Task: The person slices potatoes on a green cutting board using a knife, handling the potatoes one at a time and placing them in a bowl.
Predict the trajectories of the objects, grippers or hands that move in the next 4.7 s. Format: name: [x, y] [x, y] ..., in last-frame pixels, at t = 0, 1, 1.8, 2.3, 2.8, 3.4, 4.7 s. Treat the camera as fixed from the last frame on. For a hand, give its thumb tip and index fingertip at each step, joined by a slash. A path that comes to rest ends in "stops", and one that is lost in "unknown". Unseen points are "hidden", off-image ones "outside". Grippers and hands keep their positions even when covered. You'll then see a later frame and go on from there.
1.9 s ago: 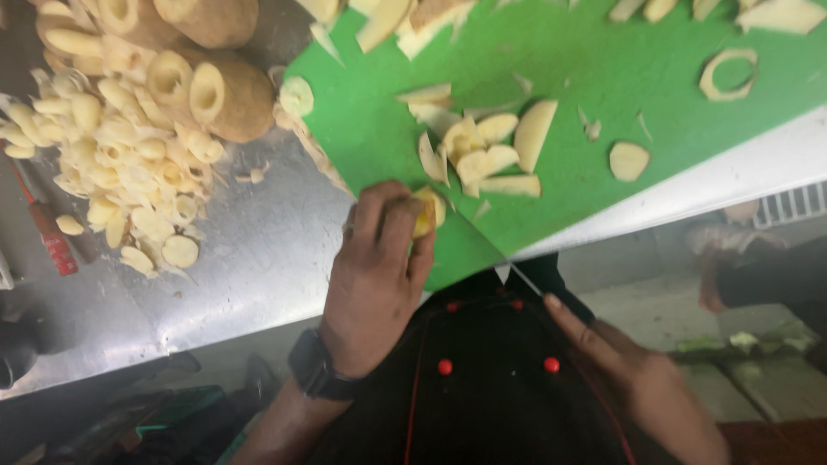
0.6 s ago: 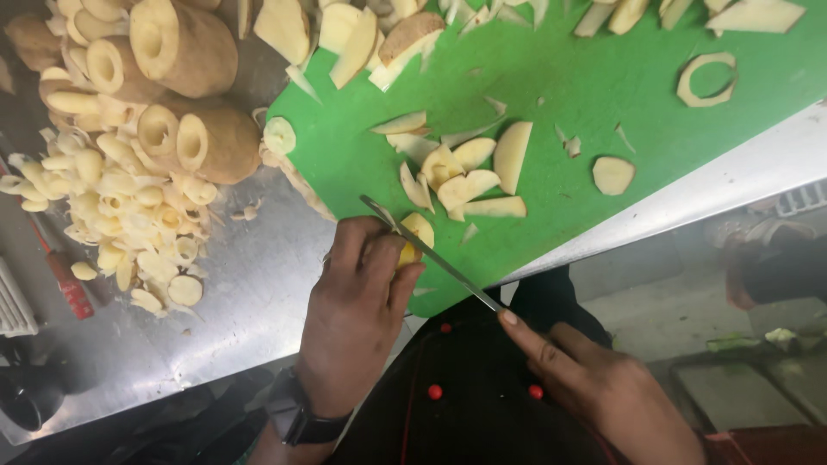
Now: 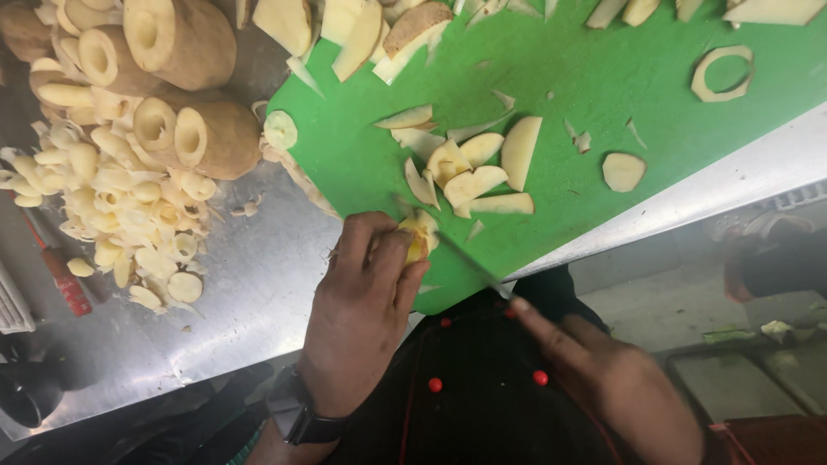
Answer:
long thin-bladed knife: [470, 264] [482, 271] [460, 270] [486, 260] [457, 269] [466, 269] [489, 266]
hollowed potato: [415, 240] [405, 243] [402, 242] [407, 246] [404, 242] [398, 244] [404, 247]
left hand: [425, 268]/[410, 239] [410, 275]/[411, 243] [407, 267]/[394, 234] [401, 282]/[405, 240] [408, 272]/[394, 230] [397, 275]/[403, 237] [410, 275]/[401, 238]
right hand: [561, 374]/[517, 303] [586, 376]/[551, 315] [589, 374]/[531, 321] [584, 366]/[547, 298] [567, 381]/[526, 316] [563, 379]/[527, 312] [583, 367]/[542, 297]

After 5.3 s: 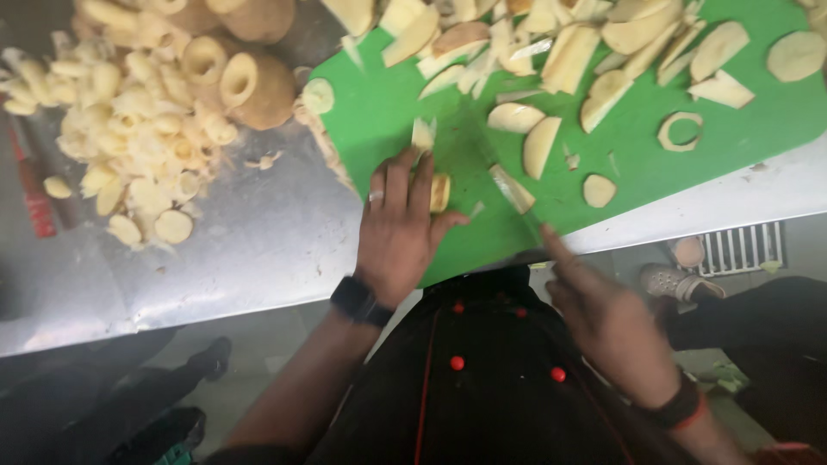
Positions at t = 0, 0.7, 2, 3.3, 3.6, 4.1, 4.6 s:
long thin-bladed knife: [514, 194] [480, 205] [535, 188] [613, 165] [623, 189] [630, 136] [733, 72]
hollowed potato: [437, 192] [451, 196] [419, 207] [434, 213] [449, 210] [422, 166] outside
left hand: [464, 214]/[430, 154] [453, 222]/[443, 183] [444, 233]/[405, 172] [435, 230]/[416, 186] [444, 213]/[433, 181] [434, 180]/[417, 139] outside
right hand: [549, 292]/[549, 227] [541, 306]/[529, 247] [571, 311]/[579, 244] [637, 319]/[654, 251] [618, 333]/[651, 272] [630, 276]/[664, 217] [705, 248]/[767, 162]

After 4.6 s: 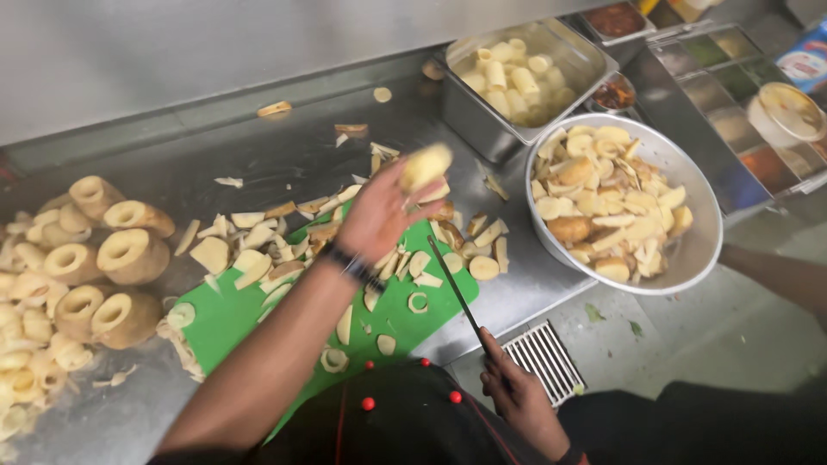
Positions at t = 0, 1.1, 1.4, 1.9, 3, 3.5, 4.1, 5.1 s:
long thin-bladed knife: [459, 294] [480, 294] [462, 328] [458, 311] [358, 327] [407, 371] [390, 369] [360, 347]
hollowed potato: [127, 319] [127, 319] [127, 319] [250, 346] [354, 338] [356, 337] [364, 337] [361, 345]
left hand: [400, 161]/[420, 157] [208, 341]/[180, 326] [202, 334]/[137, 337] [267, 363]/[232, 328] [362, 357]/[352, 326] [358, 359]/[361, 326] [368, 355]/[364, 325] [368, 360]/[358, 333]
right hand: [482, 379]/[485, 329] [496, 331]/[489, 314] [494, 411]/[499, 367] [499, 364]/[496, 355] [410, 395]/[394, 349] [455, 444]/[440, 395] [439, 437]/[423, 388] [422, 416]/[404, 368]

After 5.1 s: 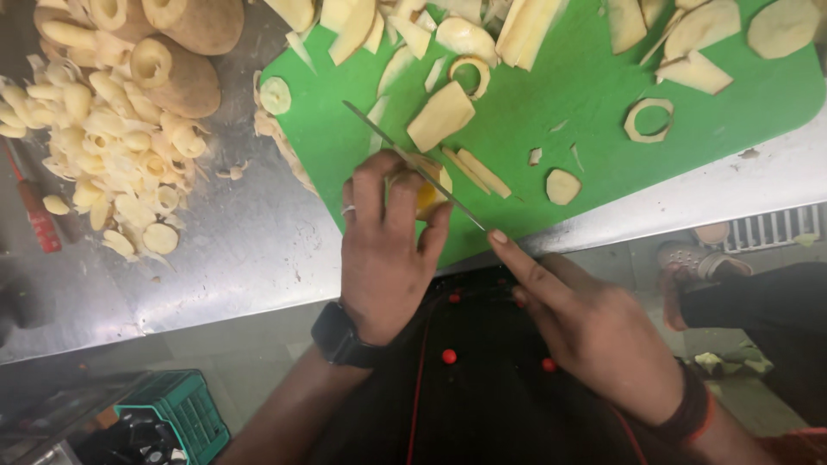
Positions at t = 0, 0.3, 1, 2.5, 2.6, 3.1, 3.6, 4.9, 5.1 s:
long thin-bladed knife: [433, 182] [475, 205] [426, 174] [426, 201] [430, 201] [431, 222] [476, 227] [471, 232] [437, 230]
hollowed potato: [428, 189] [424, 186] [424, 182] [419, 193] [419, 192] [411, 204] [399, 215] stops
left hand: [442, 209]/[420, 172] [439, 208]/[422, 171] [438, 209]/[423, 169] [438, 219]/[403, 177] [435, 220]/[405, 182] [428, 232]/[395, 192] [411, 234]/[390, 198] [407, 236]/[380, 199] [411, 234]/[378, 198]
right hand: [524, 301]/[503, 232] [539, 314]/[522, 252] [521, 298]/[496, 237] [526, 312]/[496, 249] [534, 312]/[499, 248] [539, 325]/[503, 262] [552, 332]/[533, 275] [553, 338]/[529, 276] [533, 325]/[504, 265]

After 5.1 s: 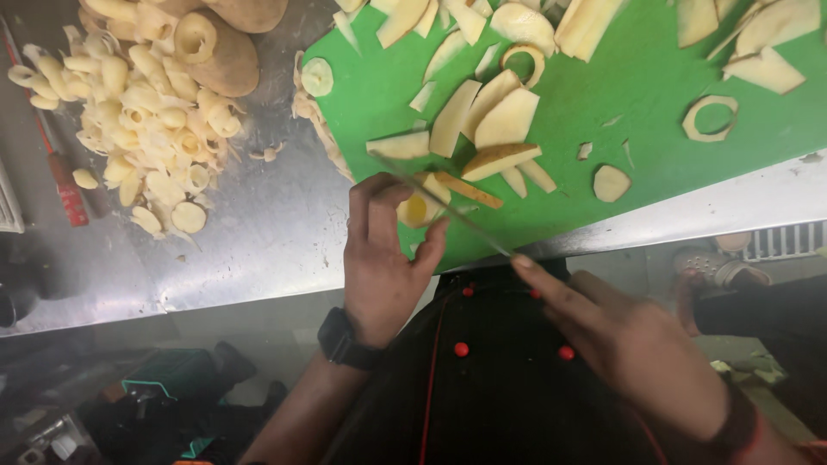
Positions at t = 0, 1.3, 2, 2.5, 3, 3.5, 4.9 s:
long thin-bladed knife: [463, 221] [458, 220] [446, 227] [459, 230] [489, 248] [472, 243] [478, 239]
left hand: [437, 223]/[406, 186] [431, 229]/[405, 191] [423, 228]/[402, 188] [430, 233]/[400, 186] [422, 243]/[417, 198] [418, 246]/[422, 205] [423, 246]/[424, 211]
right hand: [557, 323]/[531, 260] [553, 327]/[530, 269] [546, 338]/[518, 273] [557, 340]/[529, 273] [568, 353]/[542, 278] [570, 346]/[525, 278] [566, 338]/[532, 274]

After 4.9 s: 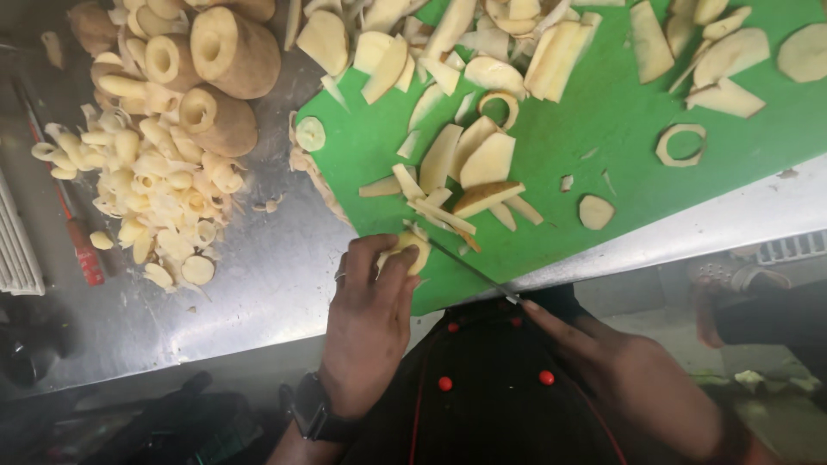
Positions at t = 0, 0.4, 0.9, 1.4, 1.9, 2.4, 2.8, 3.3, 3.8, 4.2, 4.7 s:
long thin-bladed knife: [474, 270] [471, 271] [463, 276] [456, 273] [479, 273] [478, 265] [504, 131] [635, 121] [532, 201] [503, 193] [460, 164]
hollowed potato: [410, 252] [409, 257] [411, 252] [411, 259] [412, 259] [405, 262] [375, 264] [228, 253] [433, 197] [445, 167] [455, 160]
left hand: [415, 282]/[415, 250] [421, 275]/[398, 243] [413, 282]/[404, 248] [422, 284]/[399, 246] [413, 291]/[408, 259] [394, 295]/[390, 264] [388, 280]/[345, 226] [150, 275]/[206, 204] [438, 218]/[419, 188] [445, 191]/[433, 146] [445, 178]/[446, 137]
right hand: [567, 368]/[528, 304] [558, 363]/[522, 297] [569, 387]/[526, 317] [560, 368]/[519, 299] [569, 375]/[539, 303] [577, 358]/[524, 289] [594, 276]/[567, 198] [709, 250]/[698, 164] [618, 313]/[600, 245] [586, 305]/[564, 236] [537, 271]/[518, 199]

